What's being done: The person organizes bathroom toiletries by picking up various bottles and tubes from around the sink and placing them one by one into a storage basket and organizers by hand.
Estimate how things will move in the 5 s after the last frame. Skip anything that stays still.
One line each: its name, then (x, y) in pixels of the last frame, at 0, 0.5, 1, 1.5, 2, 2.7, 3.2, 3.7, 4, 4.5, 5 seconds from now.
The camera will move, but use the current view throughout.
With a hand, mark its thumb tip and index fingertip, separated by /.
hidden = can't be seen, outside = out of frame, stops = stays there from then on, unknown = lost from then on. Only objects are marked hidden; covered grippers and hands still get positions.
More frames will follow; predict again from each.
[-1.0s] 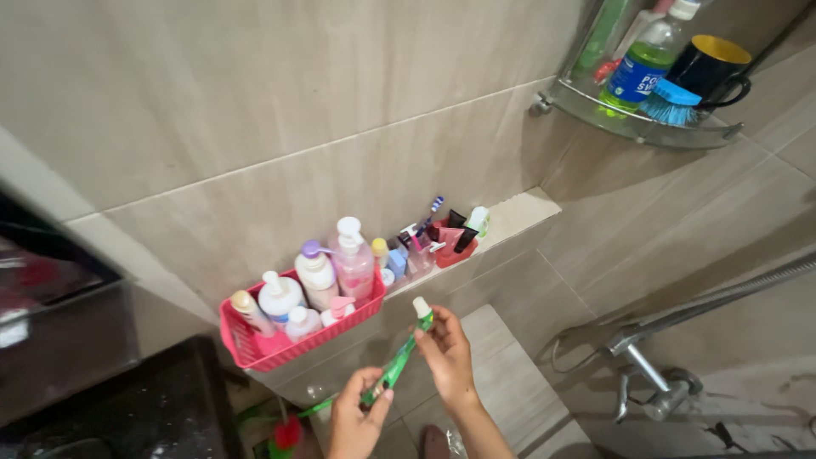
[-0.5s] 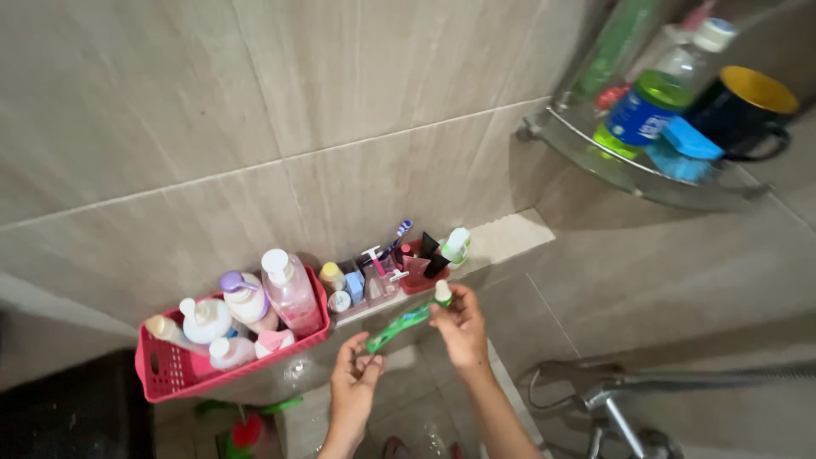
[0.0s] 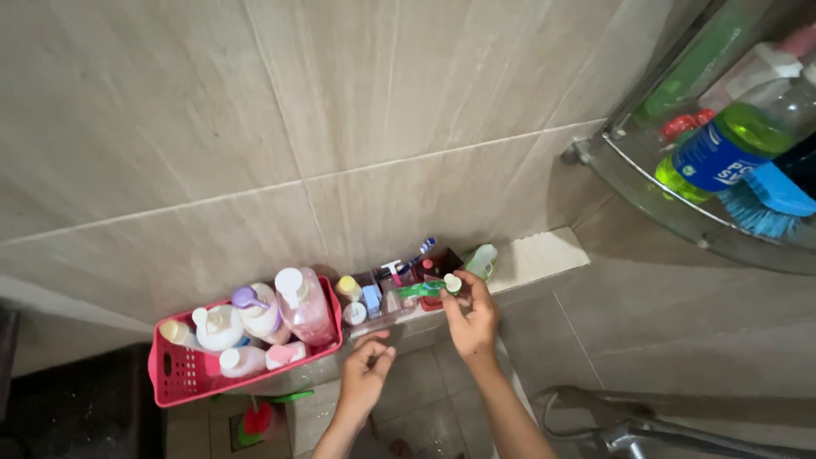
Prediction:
green toothpaste tube with white cap: (426, 289) (401, 268) (397, 264) (387, 256) (372, 274) (369, 269) (369, 269) (369, 269) (369, 269) hidden hidden
left hand: (391, 352)/(388, 355) (400, 332)/(400, 319) (404, 344)/(393, 305) (402, 347)/(393, 307) (401, 347)/(394, 312) (374, 371)/(368, 344) outside/(181, 441) outside outside outside outside
right hand: (446, 291)/(458, 273) (411, 267)/(420, 251) (401, 260)/(406, 244) (401, 253)/(407, 236) (375, 278)/(373, 256) (370, 298)/(368, 278) (221, 407)/(210, 392) outside outside outside outside

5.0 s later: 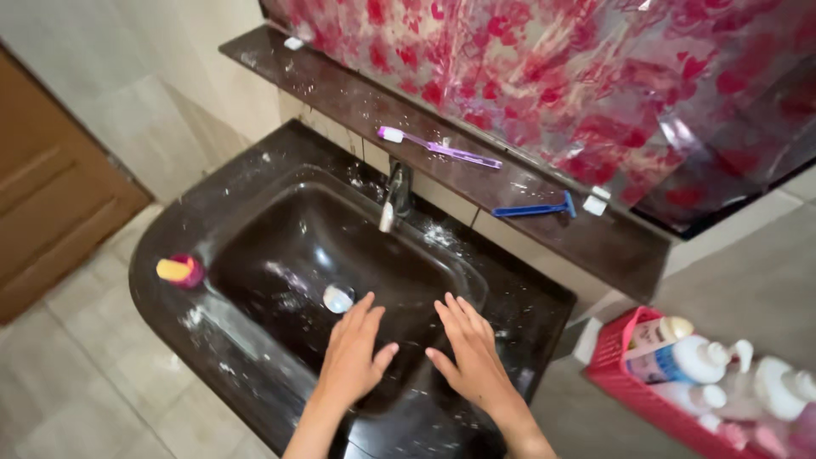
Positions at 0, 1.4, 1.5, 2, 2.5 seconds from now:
left hand: (393, 348)/(378, 308) (356, 270)/(359, 226) (352, 264)/(358, 220) (337, 250)/(352, 206) (335, 241)/(351, 197)
right hand: (431, 351)/(440, 303) (374, 285)/(398, 243) (367, 270)/(391, 231) (356, 242)/(378, 210) (363, 220)/(378, 190)

